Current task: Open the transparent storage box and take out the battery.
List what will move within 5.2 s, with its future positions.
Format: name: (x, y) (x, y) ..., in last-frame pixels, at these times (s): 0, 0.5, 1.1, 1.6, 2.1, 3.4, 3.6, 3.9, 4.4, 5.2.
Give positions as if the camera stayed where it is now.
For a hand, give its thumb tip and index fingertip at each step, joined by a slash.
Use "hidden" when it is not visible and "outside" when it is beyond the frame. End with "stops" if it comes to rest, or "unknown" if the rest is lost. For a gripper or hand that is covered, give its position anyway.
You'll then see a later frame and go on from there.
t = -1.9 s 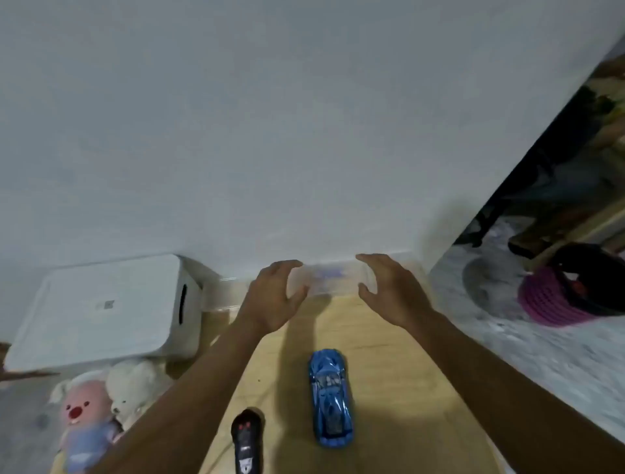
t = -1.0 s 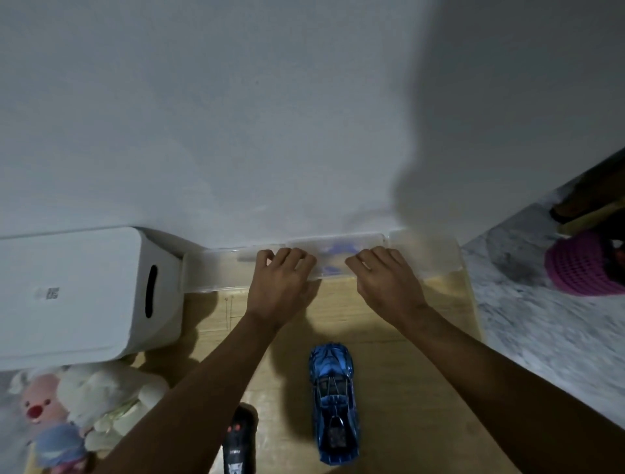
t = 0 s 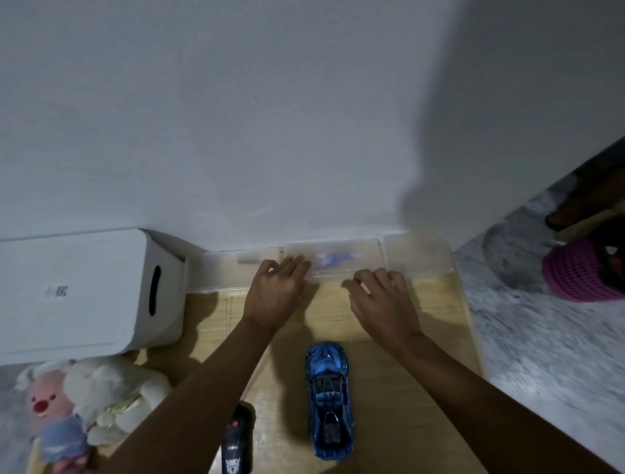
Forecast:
bunch of blue and white batteries: (333, 259) (333, 259) (333, 259) (333, 259) (333, 259) (331, 263) (330, 266) (327, 263) (375, 261) (345, 264)
transparent storage box with hinged lid: (332, 258) (333, 259) (336, 261) (333, 254) (333, 248) stops
left hand: (294, 289)/(300, 267) (294, 292)/(301, 269) (296, 279)/(299, 275) (303, 281)/(287, 248) (303, 276)/(287, 238) stops
right hand: (362, 295)/(350, 278) (362, 316)/(355, 277) (358, 317)/(357, 280) (358, 314)/(353, 278) (358, 293)/(351, 277) (354, 257)/(352, 256) (335, 267)/(332, 251) (328, 261)/(335, 259) (371, 265)/(377, 276) (341, 265)/(348, 255)

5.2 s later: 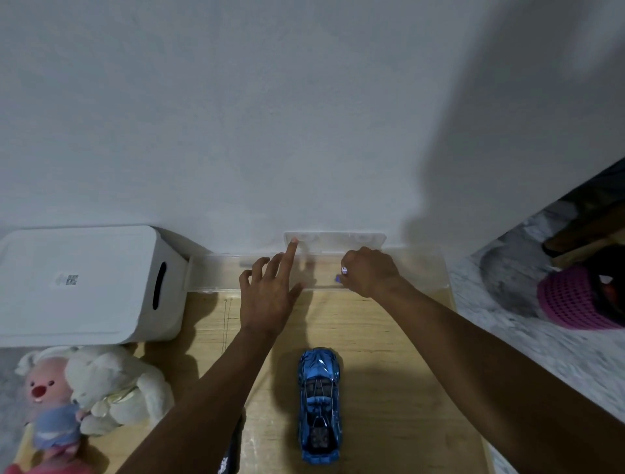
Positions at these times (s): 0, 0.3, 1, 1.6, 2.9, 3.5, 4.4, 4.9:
bunch of blue and white batteries: (343, 273) (341, 271) (348, 291) (348, 302) (341, 314) (343, 303) (353, 304) (353, 304)
transparent storage box with hinged lid: (332, 254) (332, 253) (334, 255) (334, 256) (334, 258) (334, 259) (328, 259) (331, 269)
left hand: (304, 282)/(287, 241) (305, 280)/(288, 239) (302, 283)/(287, 240) (303, 284)/(286, 241) (304, 280)/(287, 240) (303, 281)/(286, 240) (301, 285)/(286, 245) (294, 282)/(302, 262)
right hand: (338, 274)/(346, 265) (342, 275)/(348, 264) (345, 275)/(345, 283) (332, 308)/(343, 309) (339, 322)/(338, 304) (355, 328)/(345, 315) (359, 263)/(357, 237) (355, 282)/(352, 267)

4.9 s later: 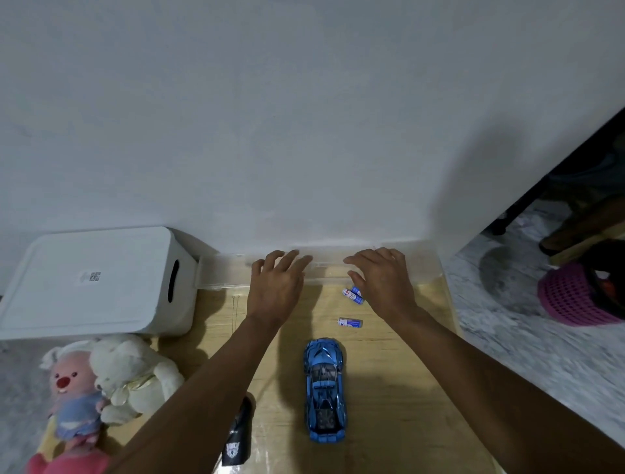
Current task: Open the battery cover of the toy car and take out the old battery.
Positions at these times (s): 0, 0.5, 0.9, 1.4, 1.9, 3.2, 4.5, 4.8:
left hand: (297, 277)/(304, 258) (300, 288)/(299, 274) (304, 282)/(301, 270) (214, 298)/(218, 269) (213, 292)/(223, 268) (209, 295)/(223, 275) (221, 292)/(221, 274) (226, 296)/(224, 278)
right hand: (354, 274)/(350, 260) (361, 285)/(353, 274) (363, 287)/(354, 275) (271, 300)/(261, 281) (276, 285)/(264, 277) (272, 279)/(264, 272) (277, 285)/(270, 273) (273, 281)/(267, 268)

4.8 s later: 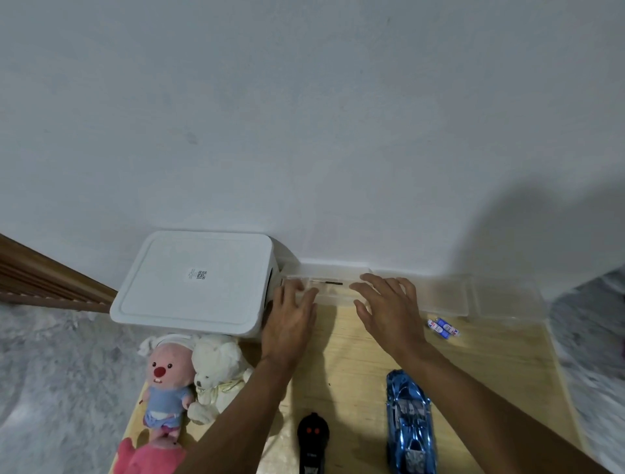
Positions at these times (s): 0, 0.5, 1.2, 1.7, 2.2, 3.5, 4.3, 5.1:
small black screwdriver: (331, 282) (331, 282) (331, 282) (331, 282) (331, 282) (342, 296) hidden hidden
left hand: (311, 310)/(310, 291) (318, 305)/(313, 290) (313, 294)/(308, 277) (311, 293)/(306, 263) (314, 294)/(307, 255) (312, 294)/(307, 253) (317, 302)/(305, 257) (317, 319)/(303, 288)
right hand: (360, 301)/(355, 287) (362, 298)/(355, 287) (367, 294)/(358, 286) (361, 315)/(355, 300) (349, 297)/(343, 279) (343, 298)/(344, 297) (355, 285)/(353, 262) (362, 306)/(357, 289)

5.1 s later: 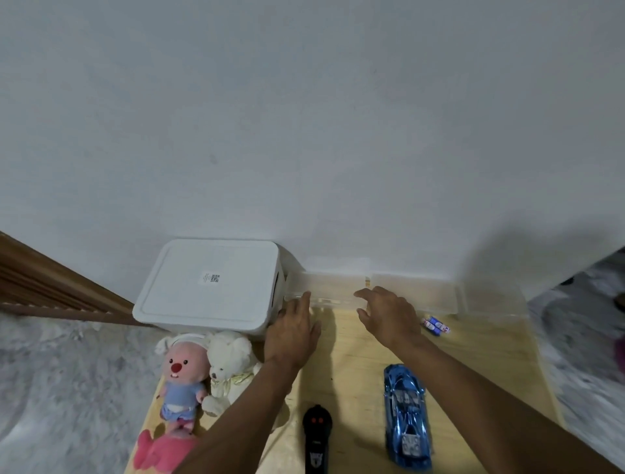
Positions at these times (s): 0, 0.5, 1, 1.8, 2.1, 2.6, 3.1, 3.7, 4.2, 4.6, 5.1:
blue toy car: (407, 416) (407, 416) (402, 409) (404, 392) (403, 389) (406, 383) (410, 376) (407, 368) (401, 364) (401, 362) (391, 362)
left hand: (320, 318)/(306, 290) (386, 392)/(380, 361) (405, 429)/(397, 384) (422, 417)/(418, 358) (402, 408)/(409, 354) (414, 395)/(412, 347) (407, 384)/(420, 358) (420, 408)/(411, 356) (410, 402)/(402, 352) (409, 401)/(400, 350) (399, 401)/(388, 355)
right hand: (361, 305)/(355, 291) (428, 404)/(429, 376) (430, 418)/(424, 386) (430, 401)/(427, 362) (424, 394)/(425, 355) (425, 390)/(426, 346) (434, 377)/(428, 352) (425, 372)/(421, 354) (418, 369)/(417, 347) (451, 353)/(447, 349) (435, 345)/(442, 339)

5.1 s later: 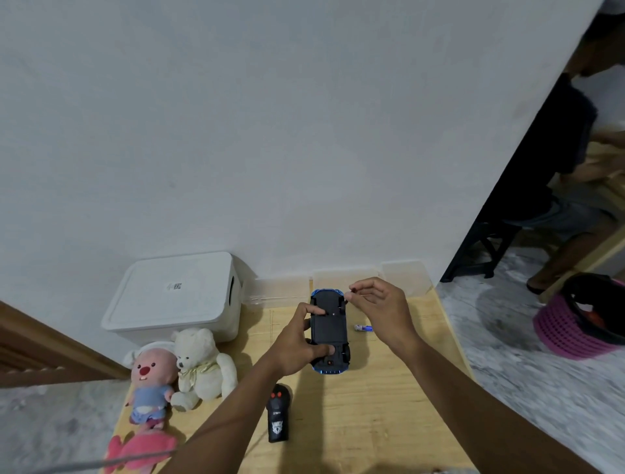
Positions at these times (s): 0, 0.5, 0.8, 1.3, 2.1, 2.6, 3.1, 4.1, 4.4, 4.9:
right hand: (347, 296)/(351, 291) (346, 298)/(348, 293) (343, 297)/(345, 291) (346, 298)/(346, 293) (336, 298)/(338, 294) (340, 290)/(342, 287) (340, 293)/(341, 290) (339, 295)/(339, 291) (337, 295)/(341, 293) (341, 294)/(337, 286)

